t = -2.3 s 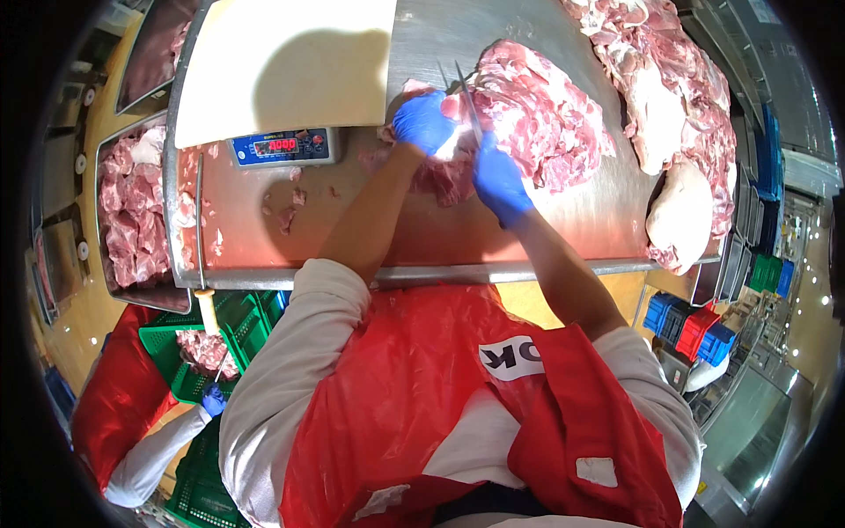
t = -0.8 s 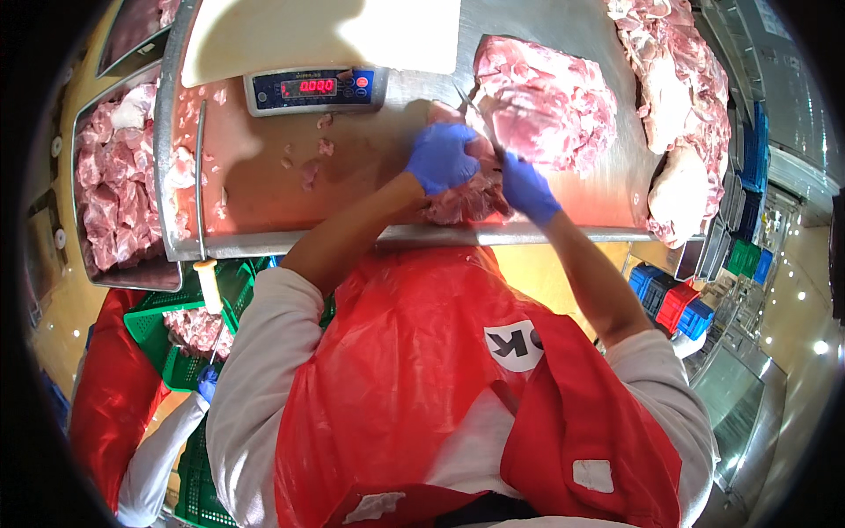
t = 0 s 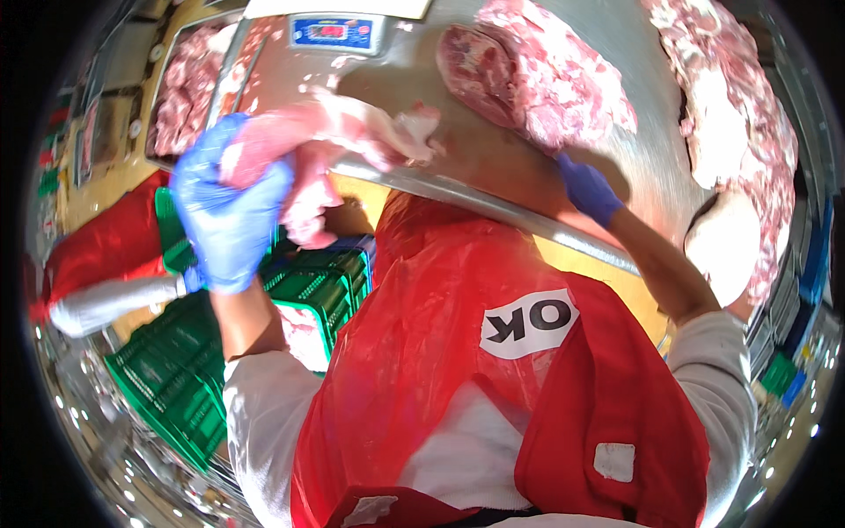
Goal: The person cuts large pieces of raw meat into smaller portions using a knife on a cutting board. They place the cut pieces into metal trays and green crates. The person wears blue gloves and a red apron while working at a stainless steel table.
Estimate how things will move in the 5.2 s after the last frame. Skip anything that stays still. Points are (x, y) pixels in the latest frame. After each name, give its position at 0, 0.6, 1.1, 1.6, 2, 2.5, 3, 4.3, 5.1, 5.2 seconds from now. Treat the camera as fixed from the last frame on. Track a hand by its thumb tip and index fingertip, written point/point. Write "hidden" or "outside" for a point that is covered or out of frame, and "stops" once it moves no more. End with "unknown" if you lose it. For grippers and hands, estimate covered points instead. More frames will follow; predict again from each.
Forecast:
black-handled butcher knife: (556, 154) (581, 91) (585, 47) (604, 135) (614, 174) (584, 169) (561, 124) (579, 210) (567, 187) (592, 209)
large piece of raw pork: (535, 77) (535, 77) (535, 77) (545, 98) (536, 124) (530, 147) (524, 154) (549, 150) (541, 137) (545, 140)
long fatty strip of pork: (323, 143) (226, 358) (267, 329) hidden hidden hidden hidden hidden hidden hidden
left hand: (283, 159)/(275, 131) (199, 400)/(191, 396) (456, 150)/(420, 99) (524, 65)/(517, 65) (532, 71)/(522, 78) (520, 113)/(518, 113) (528, 129)/(526, 125) (482, 165)/(501, 130) (458, 174)/(477, 141) (463, 174)/(476, 141)
right hand: (564, 171)/(559, 161) (576, 84)/(585, 67) (572, 43)/(575, 42) (597, 132)/(591, 138) (606, 174)/(598, 169) (578, 177)/(577, 183) (551, 121)/(554, 132) (592, 234)/(591, 224) (574, 200)/(573, 192) (598, 220)/(598, 212)

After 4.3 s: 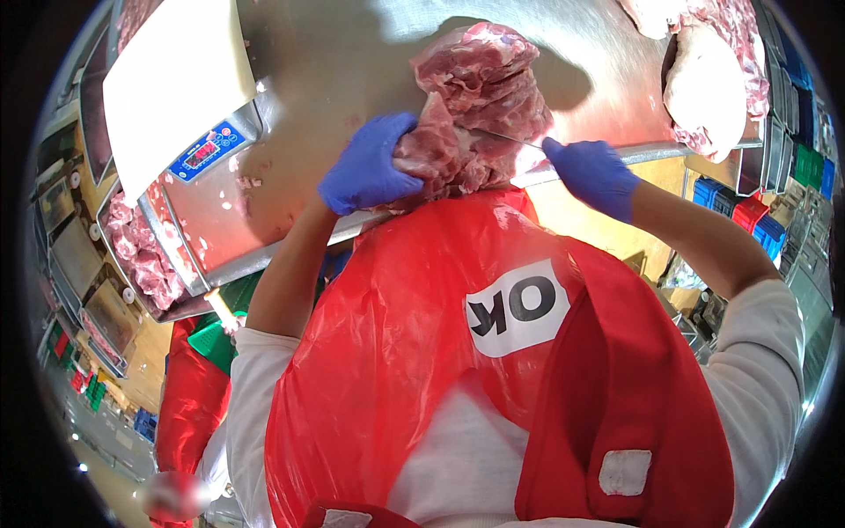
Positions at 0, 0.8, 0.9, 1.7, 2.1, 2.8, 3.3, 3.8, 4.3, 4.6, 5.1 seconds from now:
black-handled butcher knife: (539, 147) (515, 127) (553, 132) (564, 140) (501, 123) (474, 127) (581, 92) (508, 79) (460, 34) (470, 74) (480, 90)
large piece of raw pork: (473, 116) (456, 113) (460, 117) (439, 119) (431, 111) (420, 122) (379, 124) (383, 63) (399, 43) (386, 58) (399, 65)
left hand: (418, 175)/(413, 123) (401, 203)/(397, 159) (405, 202)/(395, 163) (325, 144)/(316, 98) (397, 172)/(391, 130) (375, 159)/(384, 158) (398, 95)/(328, 52) (403, 18)/outside (426, 93)/(433, 78) (409, 101)/(419, 87) (368, 129)/(371, 120)
right hand: (564, 165)/(559, 154) (529, 138)/(523, 128) (564, 142)/(560, 132) (577, 151)/(571, 139) (521, 131)/(522, 128) (494, 128)/(488, 126) (580, 107)/(583, 105) (527, 94)/(530, 88) (461, 29)/(467, 28) (489, 76)/(488, 74) (487, 91)/(482, 89)

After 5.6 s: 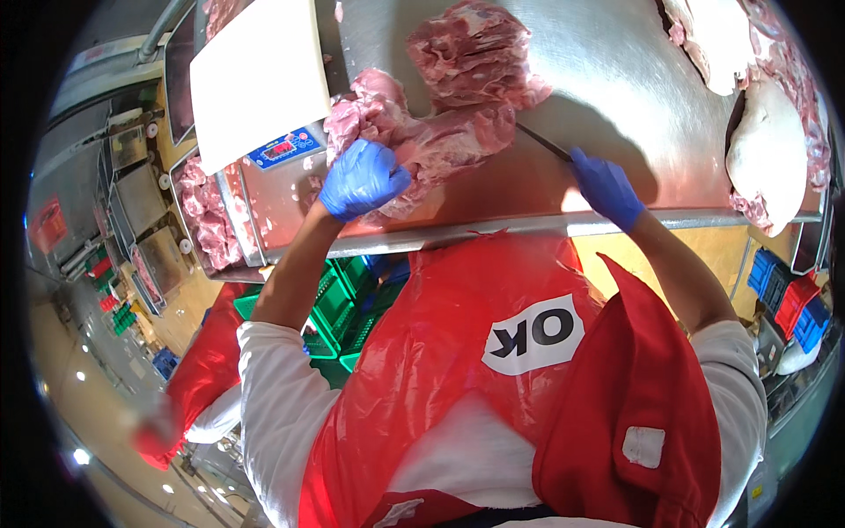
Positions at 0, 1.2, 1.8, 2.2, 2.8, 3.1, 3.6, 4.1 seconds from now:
black-handled butcher knife: (566, 156) (533, 156) (509, 56) (463, 24) (431, 47) (258, 71) (307, 90) (407, 84)
large piece of raw pork: (446, 108) (419, 141) (511, 174) stops
rounded pork portion: hidden (386, 80) (402, 75) (416, 35) (344, 58) (218, 68) (237, 83) (221, 97)
left hand: (407, 176)/(390, 178) (405, 213)/(390, 218) (386, 114)/(351, 90) (391, 46)/(374, 28) (315, 99)/(280, 56) (198, 62)/(203, 31) (245, 63)/(227, 28) (198, 103)/(194, 78)
right hand: (576, 168)/(575, 161) (546, 161)/(544, 155) (507, 36)/(496, 47) (460, 10)/(451, 23) (420, 23)/(397, 24) (248, 54)/(248, 63) (301, 88)/(297, 91) (408, 99)/(403, 111)

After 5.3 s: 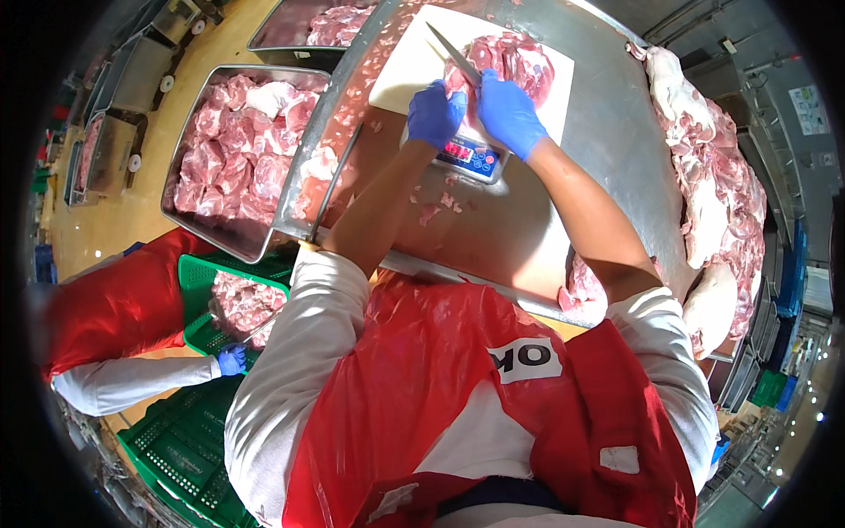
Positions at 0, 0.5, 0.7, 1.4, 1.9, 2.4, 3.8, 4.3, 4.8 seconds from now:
black-handled butcher knife: (477, 79) (541, 165) (530, 143) (539, 186) (593, 88) (500, 142) (491, 113) (460, 115) (469, 182)
rounded pork portion: (504, 74) (497, 79) (497, 79) (497, 79) (506, 77) (485, 61) stops
small pork trimming: hidden (466, 121) (458, 121) (343, 21) hidden hidden hidden hidden hidden
ragged pork trimming: hidden hidden hidden hidden hidden hidden hidden (487, 24) (392, 23)
left hand: (460, 96)/(444, 92) (450, 107)/(443, 102) (436, 108)/(433, 108) outside (486, 101)/(465, 51) (475, 35)/(499, 21) (511, 30)/(507, 21) (504, 22)/(497, 26) (376, 8)/(381, 8)
right hand: (481, 93)/(489, 88) (551, 174)/(545, 157) (541, 157)/(542, 149) (538, 208)/(545, 202) (581, 80)/(576, 81) (509, 116)/(501, 121) (488, 86)/(483, 96) (456, 86)/(457, 85) (467, 190)/(466, 193)

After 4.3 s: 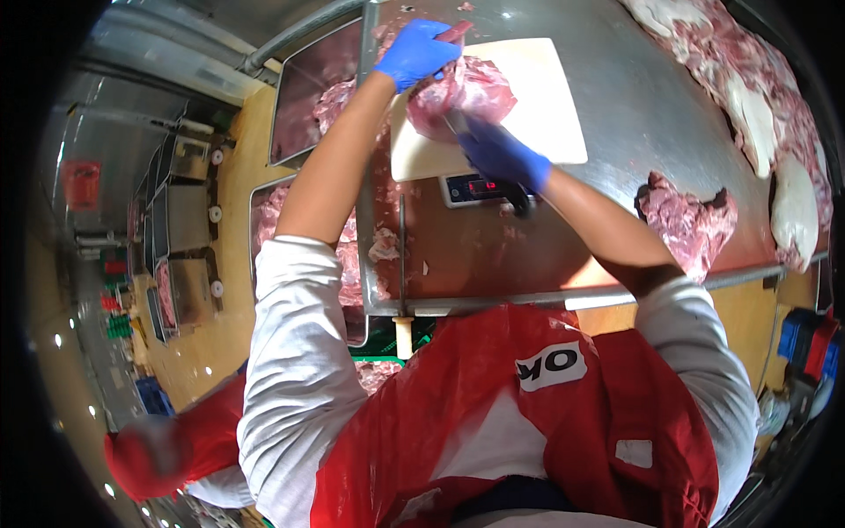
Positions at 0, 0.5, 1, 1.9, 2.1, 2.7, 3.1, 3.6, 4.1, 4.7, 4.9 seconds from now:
black-handled butcher knife: (478, 154) (517, 213) (610, 206) (504, 100) (492, 92) (513, 169) (546, 135) (470, 102) (510, 179) (520, 169) (555, 191)
ragged pork trimming: (449, 59) (364, 115) (331, 143) hidden hidden hidden hidden hidden hidden hidden hidden
thin lean pork strip: hidden hidden hidden hidden hidden hidden hidden hidden (415, 136) (413, 153) (403, 171)
left hand: (461, 48)/(458, 55) (342, 112)/(346, 107) (288, 125)/(295, 125) (447, 109)/(431, 84) (437, 116)/(424, 96) (389, 132)/(381, 123) (470, 83)/(449, 72) (434, 87)/(433, 92) (399, 142)/(395, 133) (378, 156)/(380, 155) (374, 177)/(374, 172)
right hand: (458, 130)/(460, 127) (517, 222)/(519, 223) (602, 204)/(602, 213) (492, 98)/(493, 105) (475, 89)/(480, 100) (498, 164)/(517, 167) (535, 129)/(538, 138) (459, 100)/(459, 110) (530, 199)/(534, 191) (541, 191)/(541, 178) (567, 208)/(566, 196)

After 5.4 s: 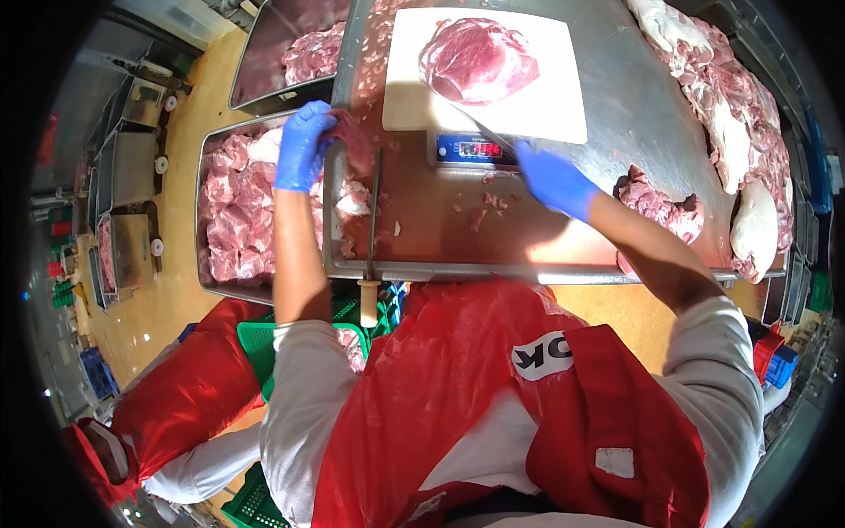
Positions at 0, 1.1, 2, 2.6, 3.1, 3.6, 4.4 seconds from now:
black-handled butcher knife: (510, 147) (604, 157) (542, 79) (541, 123) (558, 116) (516, 74) (540, 82)
rounded pork portion: (479, 61) (477, 62) (469, 56) (463, 61) (441, 69) (446, 71) (459, 63)
left hand: (330, 116)/(329, 112) (435, 73)/(475, 49) (465, 70)/(441, 45) (420, 72)/(400, 60) (406, 64)/(371, 66) (399, 79)/(380, 80) (425, 80)/(403, 59)
right hand: (523, 163)/(524, 158) (603, 165)/(605, 164) (509, 72)/(519, 72) (542, 138)/(551, 135) (553, 120)/(560, 122) (523, 85)/(519, 82) (513, 38)/(496, 43)

